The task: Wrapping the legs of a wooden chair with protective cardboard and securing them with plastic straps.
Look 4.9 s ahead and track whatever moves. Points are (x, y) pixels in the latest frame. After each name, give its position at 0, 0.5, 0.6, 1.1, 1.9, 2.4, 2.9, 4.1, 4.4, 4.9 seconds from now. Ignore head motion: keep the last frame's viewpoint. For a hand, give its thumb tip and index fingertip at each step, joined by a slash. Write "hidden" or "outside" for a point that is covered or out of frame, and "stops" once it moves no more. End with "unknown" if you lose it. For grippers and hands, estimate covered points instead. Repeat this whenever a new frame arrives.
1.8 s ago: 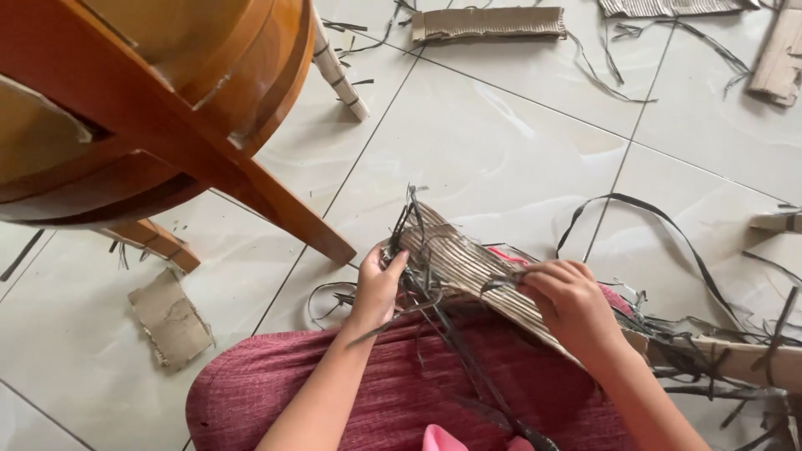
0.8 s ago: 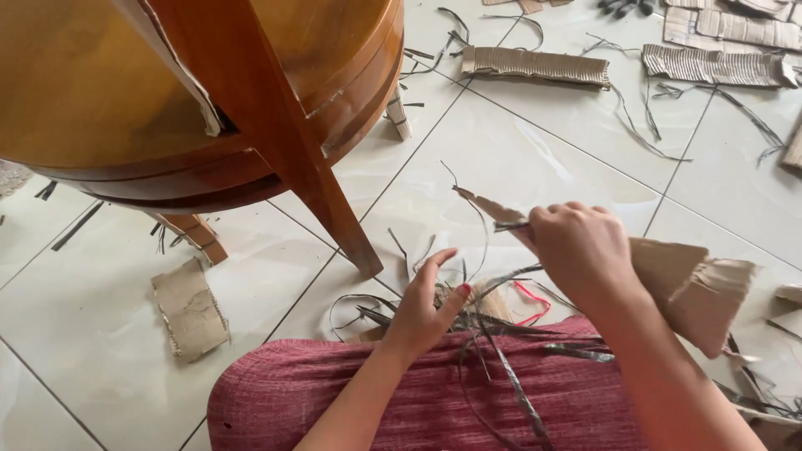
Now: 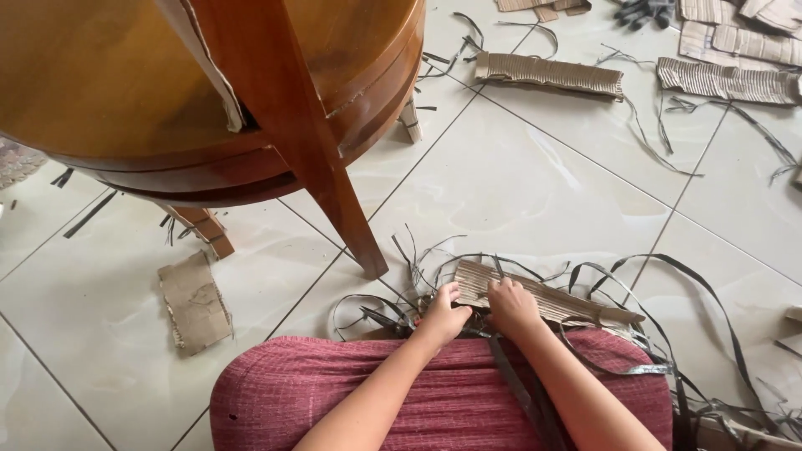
long corrugated cardboard strip: (539, 297) (475, 280) (466, 281) (417, 304) (336, 266) (349, 250) (343, 242) (375, 260) (337, 263) (300, 260)
short black plastic strap: hidden hidden hidden hidden hidden hidden (464, 223) (425, 217) (408, 215) (388, 295)
bundle of long black plastic straps: (520, 363) (522, 354) (522, 352) (586, 286) (539, 279) stops
tangle of frayed black strap scraps: (429, 288) (478, 317) (478, 317) (478, 317) (426, 277) (307, 280) stops
left hand: (470, 312)/(454, 284) (495, 299)/(481, 270) (476, 284)/(471, 277) (444, 329)/(438, 288) (366, 263)/(350, 251) (369, 250)/(354, 243) (312, 241)/(287, 254) (379, 281)/(362, 257) (352, 271)/(320, 215) (316, 271)/(275, 248)
right hand: (490, 321)/(494, 290) (488, 290)/(480, 278) (493, 330)/(501, 284) (582, 332)/(600, 298) (417, 304)/(412, 283) (388, 310)/(400, 289) (435, 259)/(450, 248) (397, 245)/(390, 241) (380, 231)/(369, 210) (400, 322)/(401, 327)

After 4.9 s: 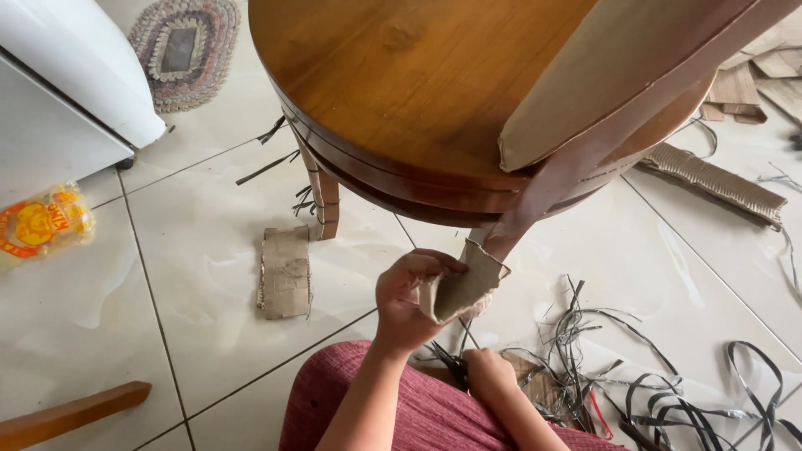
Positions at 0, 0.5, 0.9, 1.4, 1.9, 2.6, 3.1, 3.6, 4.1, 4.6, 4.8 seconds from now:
long corrugated cardboard strip: (466, 291) (504, 295) (496, 287) (487, 278) (492, 276) (481, 267) (492, 257) (499, 251) (502, 251) (498, 251) (501, 244)
short black plastic strap: (466, 336) (577, 298) (564, 295) (552, 294) (563, 400) (555, 254) (557, 298) (521, 275) (515, 277) (569, 311) (571, 286)
left hand: (477, 308)/(447, 271) (492, 309)/(485, 283) (496, 306)/(477, 256) (481, 274)/(467, 258) (482, 291)/(466, 263) (481, 253)/(442, 226) (474, 246)/(489, 250) (499, 271)/(500, 254) (504, 259)/(501, 249) (507, 267)/(495, 245) (500, 252)/(494, 242)
right hand: (471, 368)/(469, 373) (509, 324)/(521, 279) (525, 310)/(524, 288) (530, 289)/(532, 293) (549, 429)/(564, 409) (523, 245)/(541, 245) (536, 292)/(544, 267) (511, 288)/(548, 232) (502, 278)/(539, 226) (572, 323)/(570, 322) (573, 296)/(573, 299)

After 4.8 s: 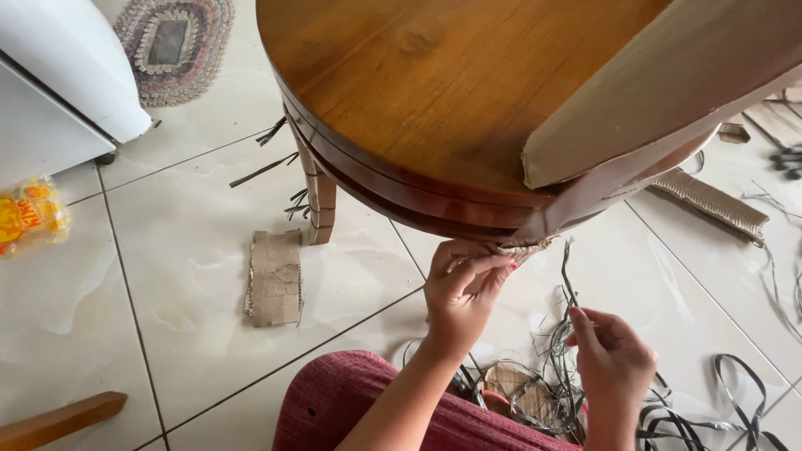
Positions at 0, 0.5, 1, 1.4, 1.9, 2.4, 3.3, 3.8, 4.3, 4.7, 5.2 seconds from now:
long corrugated cardboard strip: (511, 258) (498, 265) (489, 271) (493, 267) (483, 268) (484, 271) (489, 256) (491, 251) (499, 250) (497, 248) (489, 248)
short black plastic strap: (574, 301) (504, 270) (441, 242) (464, 274) (524, 258) (409, 233) (515, 309) (531, 273) (497, 301) (468, 294) (481, 303)
left hand: (509, 266)/(505, 257) (487, 256)/(480, 251) (487, 249)/(470, 234) (478, 247)/(463, 237) (482, 247)/(470, 247) (487, 240)/(483, 228) (512, 273)/(514, 282) (516, 269)/(511, 257) (501, 267)/(515, 263) (506, 261)/(513, 255) (518, 271)/(520, 257)
right hand: (576, 311)/(576, 313) (539, 250)/(526, 245) (540, 235)/(524, 235) (550, 238)/(545, 237) (524, 258)/(544, 256) (512, 252)/(512, 235) (519, 247)/(532, 256) (530, 296)/(542, 295) (511, 299)/(511, 285) (517, 278)/(521, 271) (543, 295)/(525, 297)

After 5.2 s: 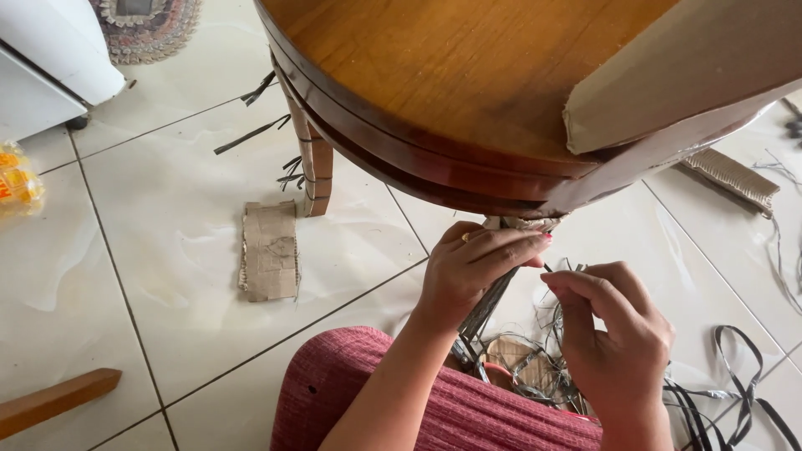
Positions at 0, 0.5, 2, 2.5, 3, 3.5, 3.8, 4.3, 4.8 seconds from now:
long corrugated cardboard strip: (516, 228) (522, 226) (503, 255) stops
short black plastic strap: (499, 286) (525, 258) (520, 240) (518, 237) (509, 230) (508, 252) (525, 233) (503, 235) (508, 228)
left hand: (540, 251)/(545, 237) (527, 241)/(547, 224) (470, 224)/(480, 230) (473, 208)/(471, 207) (479, 224)/(477, 224) (501, 236)/(520, 243) (519, 247)/(510, 231) (508, 245)/(512, 233) (510, 250)/(493, 228)
right hand: (569, 278)/(549, 280) (570, 260)/(543, 254) (563, 279)/(557, 289) (570, 270)/(564, 281) (561, 239)/(549, 253) (563, 240)/(551, 254) (545, 286)/(540, 298) (514, 251)/(512, 244) (534, 233)/(519, 243)

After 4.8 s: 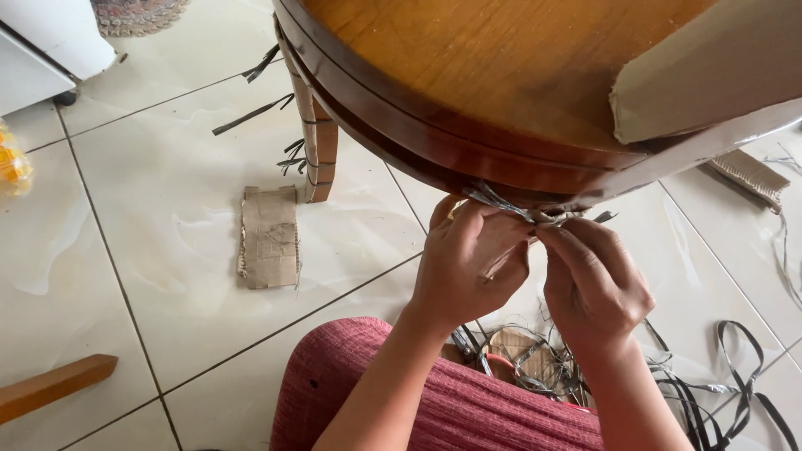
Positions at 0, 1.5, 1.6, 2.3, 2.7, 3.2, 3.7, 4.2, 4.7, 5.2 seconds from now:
short black plastic strap: (526, 217) (532, 226) (532, 224) (548, 230) stops
short black plastic strap: hidden hidden hidden hidden hidden (522, 358) (535, 319) (529, 330) (575, 229) (479, 229)
left hand: (526, 240)/(510, 217) (498, 226)/(467, 227) (501, 219)/(466, 224) (504, 399)/(504, 400) (505, 434)/(493, 420) (509, 427)/(514, 396) (558, 354)/(506, 353) (502, 307)/(496, 325) (496, 236)/(477, 225) (497, 232)/(486, 204)
right hand: (554, 223)/(538, 234) (571, 230)/(559, 238) (589, 227)/(571, 237) (553, 391)/(547, 393) (519, 407)/(523, 417) (536, 354)/(547, 372) (537, 349)/(527, 351) (551, 349)/(543, 351) (582, 247)/(584, 241) (546, 189)/(549, 191)

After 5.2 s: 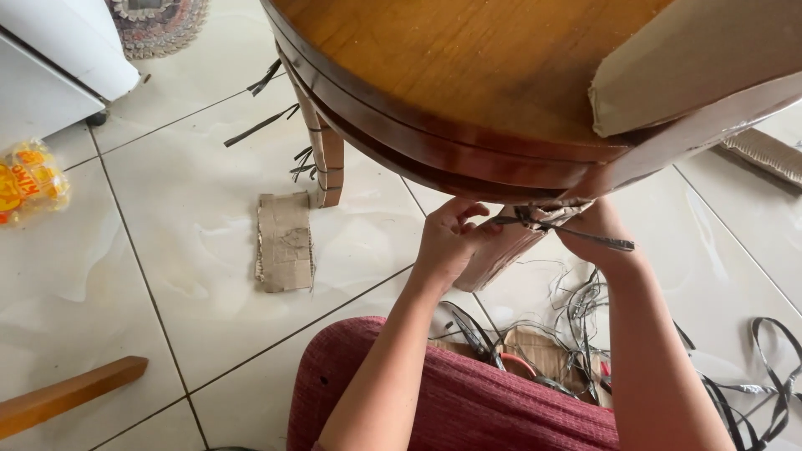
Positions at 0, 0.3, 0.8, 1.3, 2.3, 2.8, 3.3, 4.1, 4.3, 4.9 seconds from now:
short black plastic strap: (482, 228) (483, 223) (464, 245) (484, 249) (534, 261) (522, 257) (521, 256) (524, 238) (524, 243) (521, 250)
left hand: (500, 230)/(488, 202) (497, 237)/(488, 195) (506, 234)/(499, 218) (490, 246)/(494, 241) (520, 261)/(543, 254) (532, 255)/(540, 245) (532, 249)/(544, 247) (528, 237)/(512, 237) (530, 244)/(513, 236) (519, 259)/(514, 256)
right hand: (549, 185)/(552, 187) (544, 175)/(548, 173) (553, 218)/(561, 207) (508, 232)/(553, 246) (498, 323)/(501, 308) (519, 347)/(520, 337) (546, 252)/(543, 259) (547, 244)/(529, 252) (547, 250)/(540, 254) (533, 253)/(530, 254)

